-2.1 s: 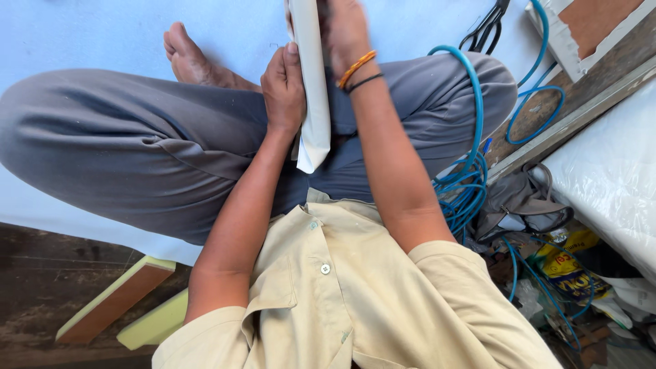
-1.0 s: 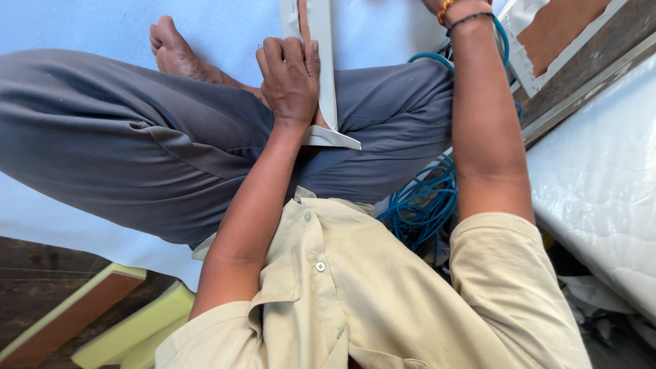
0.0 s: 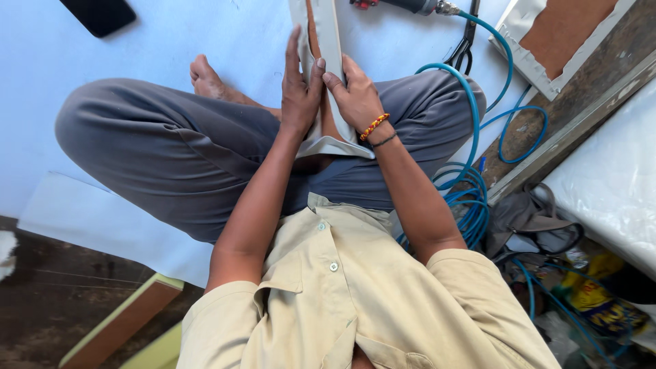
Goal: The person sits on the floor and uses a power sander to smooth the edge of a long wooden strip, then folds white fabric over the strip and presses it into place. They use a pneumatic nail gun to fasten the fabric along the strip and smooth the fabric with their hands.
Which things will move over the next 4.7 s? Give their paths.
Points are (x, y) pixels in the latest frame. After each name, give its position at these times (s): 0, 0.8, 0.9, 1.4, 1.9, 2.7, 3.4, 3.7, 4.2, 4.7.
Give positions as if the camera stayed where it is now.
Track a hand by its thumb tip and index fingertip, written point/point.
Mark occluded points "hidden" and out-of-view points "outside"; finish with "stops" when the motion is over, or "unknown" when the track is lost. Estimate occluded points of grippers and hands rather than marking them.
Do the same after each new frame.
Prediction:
wooden strip wrapped in white fabric: (323, 67) (306, 99) (293, 96) (280, 92) (283, 86) (265, 76) (255, 98) (259, 106) (295, 140) (240, 88)
left hand: (321, 60)/(293, 27) (306, 105)/(286, 48) (296, 102)/(273, 50) (291, 97)/(259, 48) outside outside outside outside outside/(285, 13) outside
right hand: (325, 73)/(330, 54) (360, 16)/(349, 14) outside/(315, 3) outside outside outside outside outside outside/(299, 8) outside

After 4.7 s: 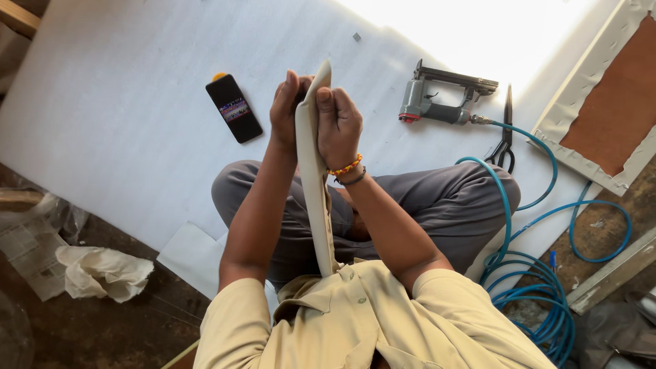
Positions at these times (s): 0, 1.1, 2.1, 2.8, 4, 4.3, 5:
wooden strip wrapped in white fabric: (315, 179) (344, 163) (337, 163) (332, 150) (281, 170) (279, 168) (293, 166)
gray pneumatic nail gun with red cap: (443, 97) (443, 97) (443, 97) (443, 97) (443, 98) (444, 95) (312, 95)
left hand: (288, 71)/(309, 105) (337, 111)/(359, 121) (358, 120)/(328, 84) (326, 91)/(336, 68) (254, 122)/(255, 105) (253, 122)/(253, 104) (276, 108)/(278, 92)
right hand: (325, 93)/(324, 114) (369, 76)/(357, 97) (362, 90)/(347, 94) (353, 78)/(335, 88) (437, 129)/(456, 101) (449, 121)/(453, 108) (348, 104)/(318, 93)

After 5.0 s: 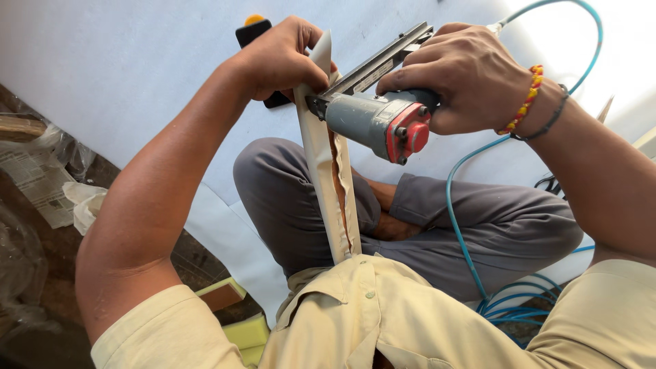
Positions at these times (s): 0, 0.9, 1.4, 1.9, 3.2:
wooden strip wrapped in white fabric: (330, 164) (340, 163) (366, 165) (373, 164) (373, 165)
gray pneumatic nail gun with red cap: (381, 100) (520, 88) (511, 106) stops
left hand: (324, 90)/(328, 67) (344, 81)/(348, 54) (398, 71)/(395, 55) (405, 60)/(399, 69) (376, 107)/(373, 87)
right hand: (420, 112)/(385, 91) (507, 102)/(511, 84) (393, 107)/(384, 120) (403, 85)/(383, 107) (406, 98)/(386, 114)

